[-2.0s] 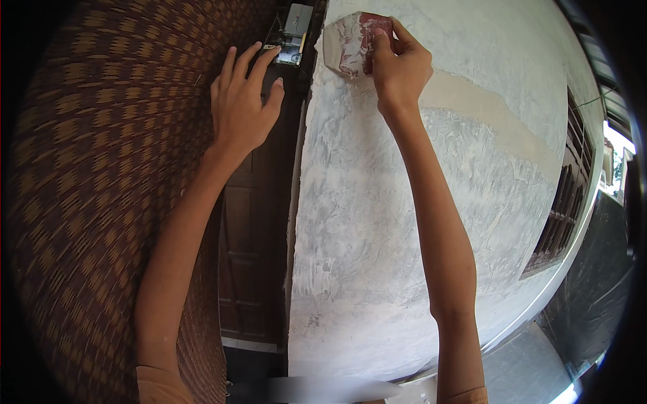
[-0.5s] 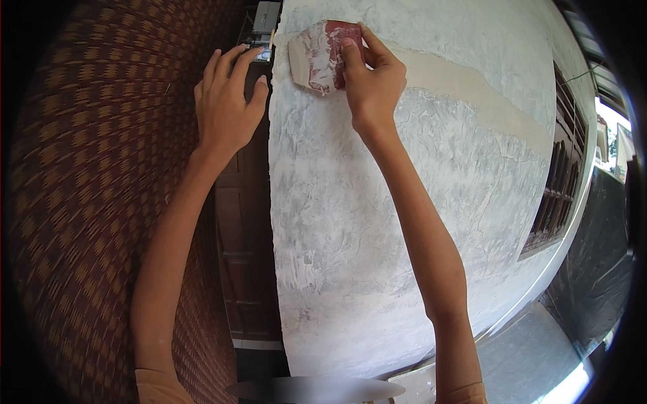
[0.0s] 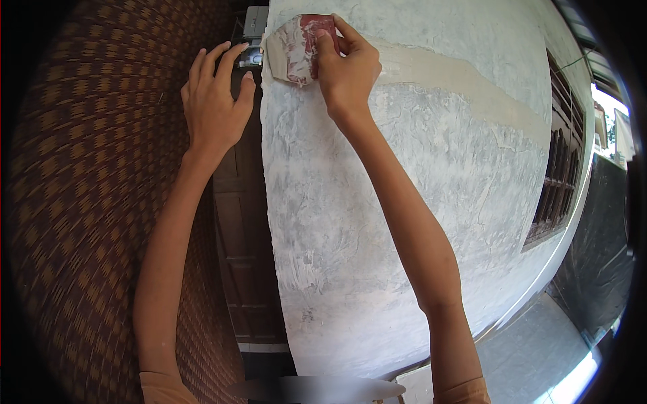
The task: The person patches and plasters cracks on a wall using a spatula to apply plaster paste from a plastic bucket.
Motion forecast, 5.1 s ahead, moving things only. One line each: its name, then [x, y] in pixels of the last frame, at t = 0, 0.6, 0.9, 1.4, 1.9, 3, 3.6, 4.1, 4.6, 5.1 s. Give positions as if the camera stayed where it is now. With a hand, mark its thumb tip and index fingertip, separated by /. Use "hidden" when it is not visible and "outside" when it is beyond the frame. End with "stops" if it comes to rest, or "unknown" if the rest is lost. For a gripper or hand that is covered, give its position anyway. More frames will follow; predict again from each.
red plaster-covered spatula: [300, 48] [343, 54] [371, 49] [418, 62] [420, 69] [394, 51] [432, 66] [413, 66] [399, 64] [361, 61]
right hand: [329, 33]/[345, 22] [368, 41]/[378, 33] [391, 41]/[399, 33] [432, 55]/[438, 47] [438, 66]/[443, 58] [412, 43]/[420, 38] [440, 57]/[446, 51] [433, 62]/[440, 57] [425, 63]/[432, 58] [387, 54]/[396, 45]

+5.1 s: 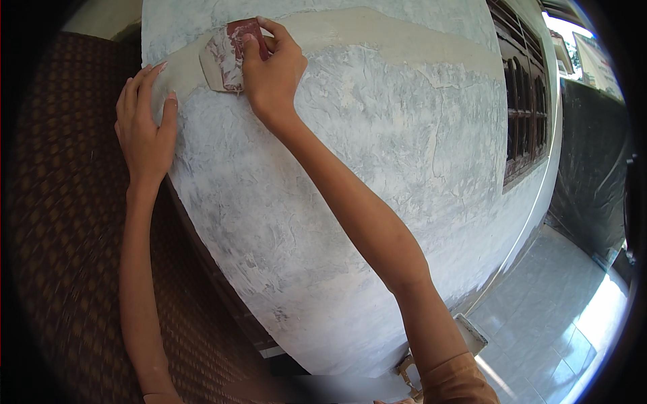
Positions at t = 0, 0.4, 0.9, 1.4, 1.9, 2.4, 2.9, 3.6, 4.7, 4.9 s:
red plaster-covered spatula: [231, 57] [298, 36] [374, 35] [207, 64] [165, 74] [273, 32] [361, 31] [345, 37] [461, 152] [485, 182]
left hand: [165, 98]/[156, 68] [140, 101]/[129, 74] [129, 112]/[118, 87] [132, 122]/[121, 96] [135, 123]/[126, 97] [142, 122]/[132, 95] [143, 123]/[135, 96] [146, 127]/[137, 100] [323, 195]/[315, 159] [377, 226]/[369, 197]
right hand: [253, 38]/[264, 24] [321, 22]/[331, 15] [385, 32]/[396, 28] [221, 43]/[236, 28] [183, 49]/[195, 32] [292, 19]/[305, 10] [376, 24]/[388, 18] [363, 30]/[372, 24] [479, 140]/[475, 128] [499, 170]/[495, 159]

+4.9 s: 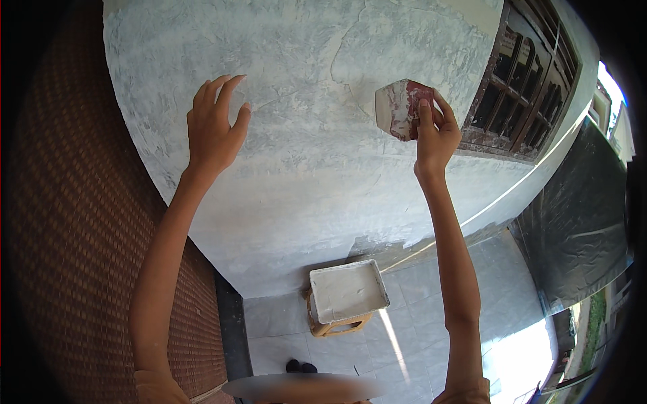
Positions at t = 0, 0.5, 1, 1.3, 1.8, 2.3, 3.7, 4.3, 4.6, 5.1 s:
red plaster-covered spatula: [404, 109] [397, 220] [362, 293] [340, 305] [317, 283] [323, 310] [324, 317] [328, 310] [336, 295] [373, 216]
left hand: [242, 107]/[240, 78] [319, 230]/[315, 213] [316, 313]/[306, 307] [315, 322]/[309, 320] [319, 321]/[315, 320] [319, 320]/[315, 320] [318, 320]/[314, 319] [317, 321]/[314, 320] [310, 315]/[306, 313] [320, 225]/[310, 208]
right hand: [425, 101]/[430, 91] [405, 214]/[407, 208] [366, 290]/[368, 282] [346, 303]/[344, 299] [325, 285]/[320, 282] [332, 311]/[324, 307] [332, 316]/[326, 314] [331, 308]/[327, 305] [341, 290]/[339, 288] [386, 218]/[380, 214]

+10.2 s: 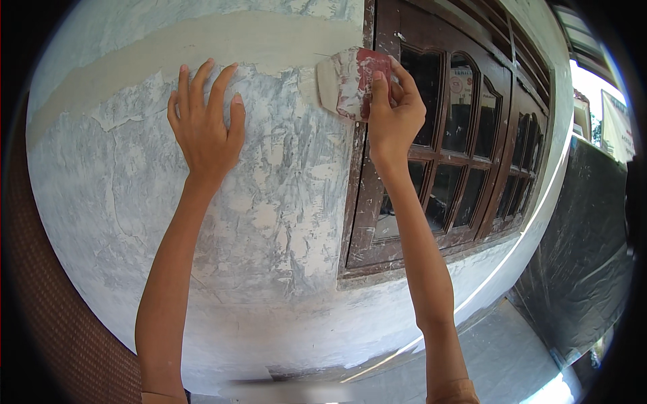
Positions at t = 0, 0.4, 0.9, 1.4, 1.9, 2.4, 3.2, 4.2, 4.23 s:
red plaster-covered spatula: [353, 84] [369, 78] [393, 71] [333, 75] [382, 89] [400, 81] [350, 78] [404, 71] [393, 67]
right hand: [384, 77]/[394, 66] [395, 73]/[405, 65] [409, 69]/[415, 61] [366, 64]/[377, 49] [404, 83]/[411, 74] [413, 80]/[418, 72] [378, 71]/[387, 59] [409, 66]/[416, 59] [414, 66]/[420, 58]

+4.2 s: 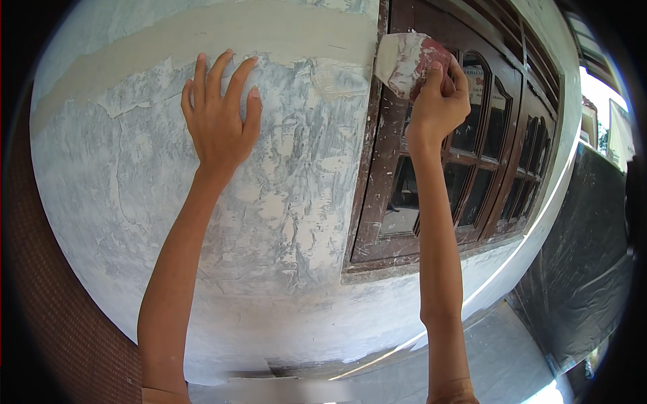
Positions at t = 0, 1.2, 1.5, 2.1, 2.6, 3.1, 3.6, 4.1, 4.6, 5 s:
red plaster-covered spatula: [410, 64] [418, 77] [391, 80] [373, 110] [259, 276] [252, 380] outside outside outside outside
rectangular plastic plaster tub: [265, 386] [265, 386] [265, 386] [265, 386] [265, 386] [265, 386] [264, 403] [267, 403] [263, 403] [261, 403]
left hand: [250, 92]/[253, 62] [254, 95]/[261, 65] [251, 95]/[257, 63] [208, 121]/[205, 83] [150, 250]/[140, 222] [193, 372]/[186, 359] outside outside outside outside
right hand: [431, 63]/[438, 56] [434, 75]/[440, 69] [412, 79]/[417, 72] [398, 103]/[403, 91] [270, 272]/[272, 258] [258, 380]/[258, 367] outside outside outside outside

